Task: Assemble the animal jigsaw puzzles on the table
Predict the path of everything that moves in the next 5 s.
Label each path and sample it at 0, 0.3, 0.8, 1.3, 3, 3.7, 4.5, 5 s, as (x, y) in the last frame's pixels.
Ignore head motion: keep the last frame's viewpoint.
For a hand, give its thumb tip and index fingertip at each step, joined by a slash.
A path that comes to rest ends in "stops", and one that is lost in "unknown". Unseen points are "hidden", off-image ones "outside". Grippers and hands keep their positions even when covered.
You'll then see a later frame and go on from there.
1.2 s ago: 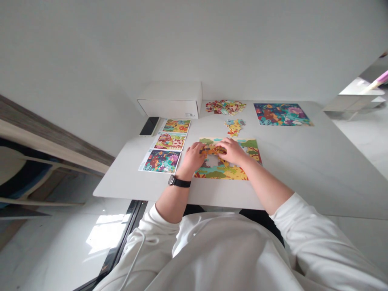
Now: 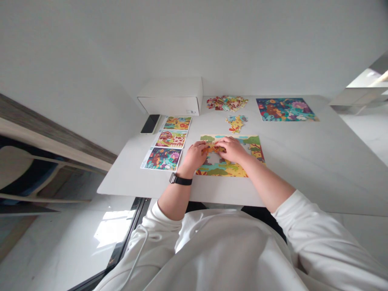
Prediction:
orange lion puzzle piece: (236, 128) (236, 128) (236, 128) (236, 128) (234, 126) (243, 137) (235, 146) (237, 147)
left hand: (204, 152)/(210, 147) (204, 152)/(211, 147) (205, 153)/(211, 146) (210, 155)/(215, 149) (199, 136)/(202, 136) unknown
right hand: (219, 152)/(213, 147) (219, 151)/(214, 146) (218, 152)/(214, 149) (220, 156)/(216, 154) (238, 131)/(236, 127) (248, 142)/(247, 132) (240, 142)/(240, 145) (241, 141)/(240, 143)

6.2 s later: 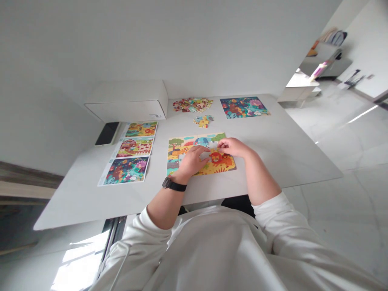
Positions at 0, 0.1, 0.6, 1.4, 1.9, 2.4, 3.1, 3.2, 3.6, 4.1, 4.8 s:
yellow puzzle piece: (203, 124) (203, 124) (203, 124) (203, 124) (203, 124) (203, 124) (203, 124) (203, 123) (205, 120) (211, 141) (204, 150)
left hand: (209, 159)/(210, 153) (209, 160)/(212, 154) (212, 166)/(216, 162) (212, 165)/(216, 161) (213, 166)/(217, 161) (193, 138)/(195, 147) (168, 130)/(174, 144) (168, 129)/(174, 144) (173, 130)/(179, 143) (199, 141)/(196, 145) (204, 146)/(199, 150)
right hand: (218, 152)/(217, 149) (218, 152)/(217, 150) (219, 154)/(217, 151) (221, 154)/(221, 150) (220, 154)/(220, 151) (218, 141)/(218, 141) (205, 129)/(207, 124) (206, 129)/(208, 123) (209, 122)/(210, 119) (214, 136)/(216, 138) (207, 144)/(208, 144)

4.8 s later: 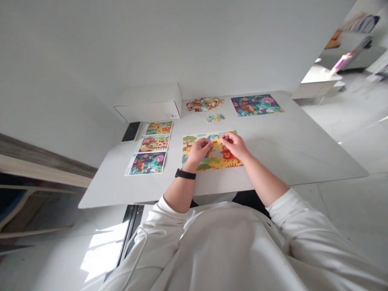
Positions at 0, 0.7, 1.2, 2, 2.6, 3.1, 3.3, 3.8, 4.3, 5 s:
yellow puzzle piece: (216, 145) (216, 145) (217, 150) stops
left hand: (216, 141)/(211, 145) (212, 140)/(210, 142) (213, 147)/(212, 147) (212, 149)/(213, 148) (211, 151)/(212, 149) (209, 149)/(207, 142) (210, 151)/(207, 141) (210, 152)/(207, 141) (214, 153)/(213, 145) (218, 157)/(216, 147)
right hand: (219, 140)/(220, 140) (220, 140)/(220, 140) (220, 147)/(220, 145) (221, 149)/(219, 147) (221, 150)/(219, 149) (224, 145)/(223, 145) (224, 145)/(223, 145) (221, 152)/(220, 149) stops

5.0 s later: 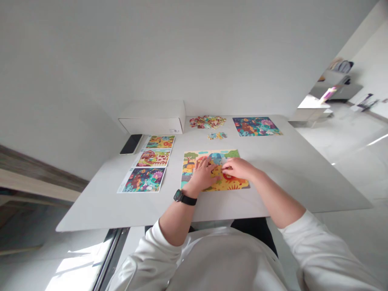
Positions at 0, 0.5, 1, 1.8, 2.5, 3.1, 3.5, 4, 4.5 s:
gray hippo puzzle piece: (222, 135) (222, 135) (222, 136) (233, 144) (223, 156) (215, 161) (214, 161) (212, 162) (198, 163)
left hand: (219, 176)/(218, 166) (212, 158)/(209, 172) (211, 155)/(208, 171) (196, 149)/(200, 164) (200, 151)/(198, 160) (213, 159)/(208, 160) (210, 157)/(207, 161) (209, 155)/(205, 159) (196, 159)/(193, 161)
right hand: (223, 171)/(221, 170) (230, 138)/(226, 138) (225, 141)/(223, 135) (235, 147)/(239, 146) (225, 158)/(229, 154) (217, 165)/(222, 162) (218, 163)/(219, 164) (218, 166)/(213, 157) (207, 167)/(201, 161)

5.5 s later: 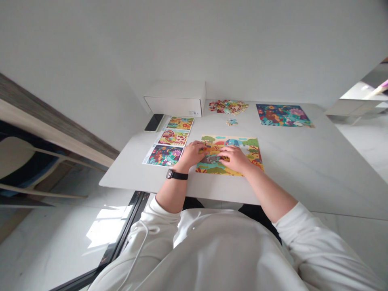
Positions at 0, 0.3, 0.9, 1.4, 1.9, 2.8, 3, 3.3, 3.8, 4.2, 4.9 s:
light blue puzzle piece: (232, 122) (232, 122) (232, 122) (232, 122) (232, 122) (232, 122) (232, 122) (232, 122) (232, 122) (234, 121) (263, 129)
left hand: (206, 152)/(208, 149) (206, 153)/(208, 149) (207, 153)/(207, 149) (207, 153)/(208, 149) (210, 158)/(208, 149) (209, 150)/(208, 147) (205, 144)/(206, 144) (199, 134)/(201, 149) (201, 133)/(201, 149) (200, 132)/(200, 148) (214, 130)/(214, 134)
right hand: (219, 160)/(216, 158) (218, 160)/(215, 158) (219, 161)/(215, 159) (218, 162)/(214, 161) (218, 164)/(215, 163) (219, 160)/(215, 161) (221, 158)/(216, 156) (236, 135)/(232, 132) (232, 126)/(232, 120) (235, 126)/(236, 121) (262, 134)/(267, 130)

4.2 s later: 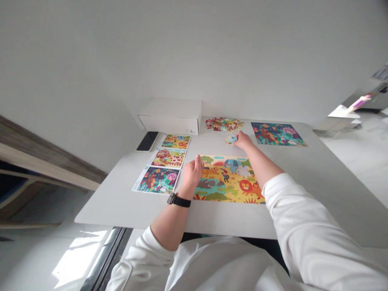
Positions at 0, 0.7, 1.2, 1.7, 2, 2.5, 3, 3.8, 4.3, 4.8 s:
light blue puzzle piece: (232, 139) (263, 151) (251, 161) (246, 166) (247, 167) (243, 163) (241, 165) (242, 169) stops
left hand: (199, 155)/(199, 171) (215, 154)/(214, 157) (237, 162)/(237, 158) (240, 164)/(239, 164) (243, 170)/(240, 172) (240, 162)/(236, 167) (232, 160)/(232, 160) (233, 173)/(236, 168) stops
right hand: (233, 144)/(234, 138) (263, 156)/(267, 152) (254, 161)/(257, 161) (250, 166)/(248, 165) (250, 165)/(249, 160) (247, 169)/(248, 163) (249, 170)/(247, 163) (248, 173)/(243, 170) stops

